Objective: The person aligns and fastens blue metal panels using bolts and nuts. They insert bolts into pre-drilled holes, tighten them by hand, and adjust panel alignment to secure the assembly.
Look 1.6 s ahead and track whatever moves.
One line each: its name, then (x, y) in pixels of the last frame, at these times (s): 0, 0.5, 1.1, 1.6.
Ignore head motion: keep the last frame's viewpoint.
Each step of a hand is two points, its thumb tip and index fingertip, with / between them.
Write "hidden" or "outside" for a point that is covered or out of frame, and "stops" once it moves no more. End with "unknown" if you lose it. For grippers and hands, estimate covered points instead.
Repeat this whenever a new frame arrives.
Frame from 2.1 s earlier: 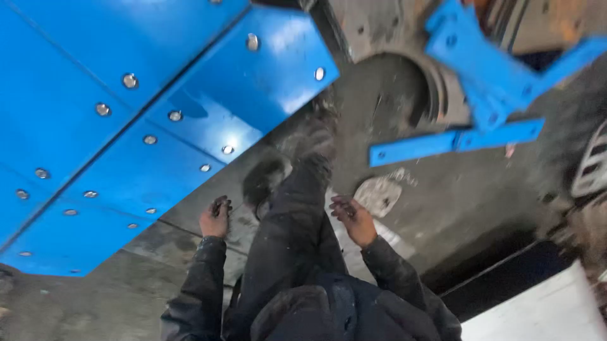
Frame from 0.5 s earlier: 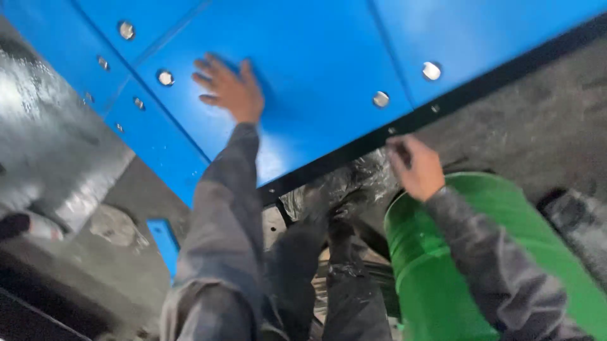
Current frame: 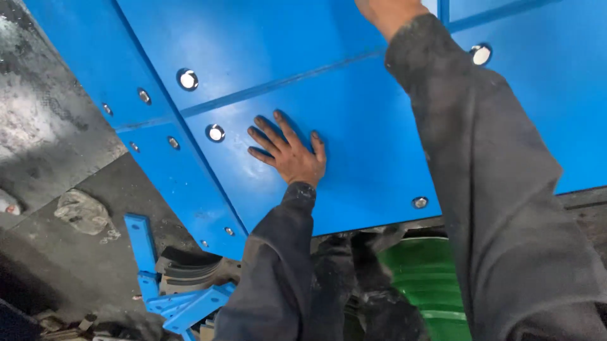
blue strip with an angled end: hidden hidden (415, 65) (401, 152)
left hand: (312, 131)/(275, 114) (313, 133)/(277, 115) (296, 136)/(276, 115) (296, 138)/(270, 121)

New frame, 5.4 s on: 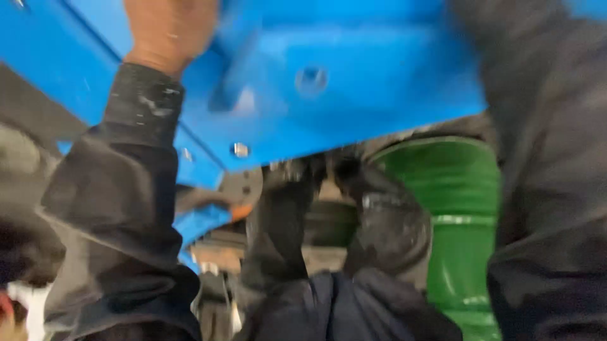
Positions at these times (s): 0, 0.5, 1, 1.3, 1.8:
blue strip with an angled end: (360, 62) (333, 86) (297, 118) hidden hidden
silver hex bolt with washer: hidden hidden hidden (298, 232) (289, 249)

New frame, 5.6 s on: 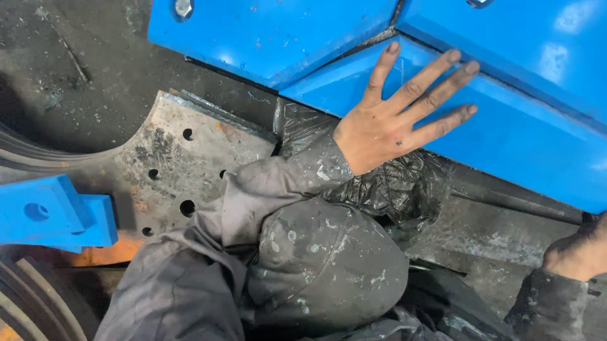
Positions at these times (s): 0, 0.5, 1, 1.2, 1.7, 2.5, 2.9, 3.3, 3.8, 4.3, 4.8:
blue strip with an angled end: (484, 128) (483, 124) (504, 142) (519, 145) (515, 145) (542, 143) (537, 139) (536, 134) (541, 140) (538, 138) (533, 148)
silver hex bolt with washer: hidden hidden hidden hidden outside (578, 219) (574, 217) (580, 217) (585, 220) (575, 216) (581, 222)
left hand: (418, 121)/(466, 104) (432, 109)/(477, 93) (443, 104)/(483, 87) (433, 102)/(479, 90) (450, 145)/(476, 62) (421, 130)/(459, 77) (407, 126)/(453, 65) (394, 116)/(450, 63) (406, 125)/(468, 70) (410, 126)/(470, 71) (415, 133)/(454, 78)

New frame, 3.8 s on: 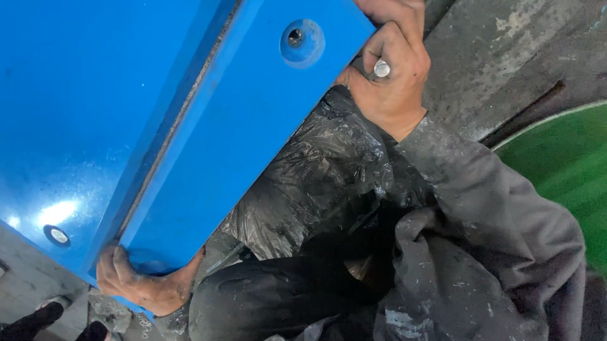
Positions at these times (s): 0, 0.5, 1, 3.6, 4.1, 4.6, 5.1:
blue strip with an angled end: (228, 140) (228, 139) (233, 151) (190, 244) (234, 174) (246, 159) (251, 160)
left hand: (199, 239)/(121, 249) (199, 238)/(122, 249) (200, 245)/(132, 250) (215, 251)/(168, 262) (185, 280)/(143, 333) (188, 284)/(158, 323) (186, 280)/(161, 319)

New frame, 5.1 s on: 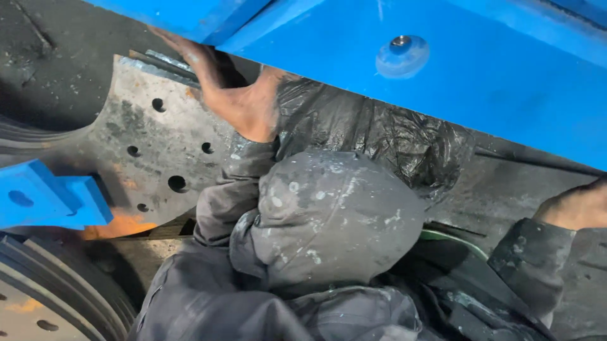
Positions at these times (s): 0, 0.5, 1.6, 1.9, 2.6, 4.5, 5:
blue strip with an angled end: (493, 81) (493, 82) (506, 82) (495, 71) (487, 61) hidden outside
left hand: (291, 61)/(172, 40) (281, 64)/(170, 44) (295, 79)/(162, 45) (290, 76)/(159, 45) (289, 75)/(180, 45) outside outside
right hand: (606, 182)/(596, 172) (604, 185)/(594, 179) outside outside outside unknown

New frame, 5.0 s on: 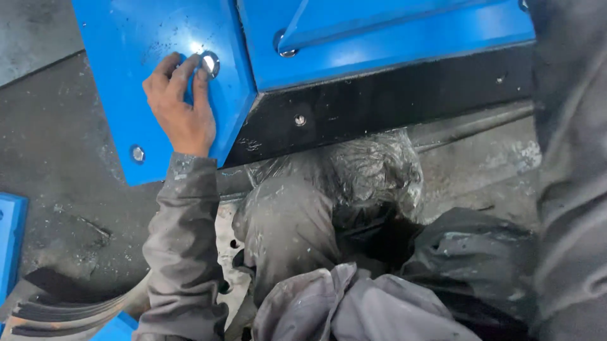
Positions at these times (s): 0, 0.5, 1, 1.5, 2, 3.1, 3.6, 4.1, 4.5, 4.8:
silver hex bolt: (209, 63) (195, 61) hidden hidden hidden (187, 71) (219, 51) (207, 65) (198, 65) (209, 63)
left hand: (203, 73)/(196, 59) (202, 67)/(191, 53) (220, 62)/(203, 58) (235, 58)/(213, 41) (228, 51)/(213, 61) (116, 161)/(110, 162) (131, 140)/(124, 141) (130, 137)/(124, 147) (123, 132)/(107, 139) (109, 133)/(111, 141)

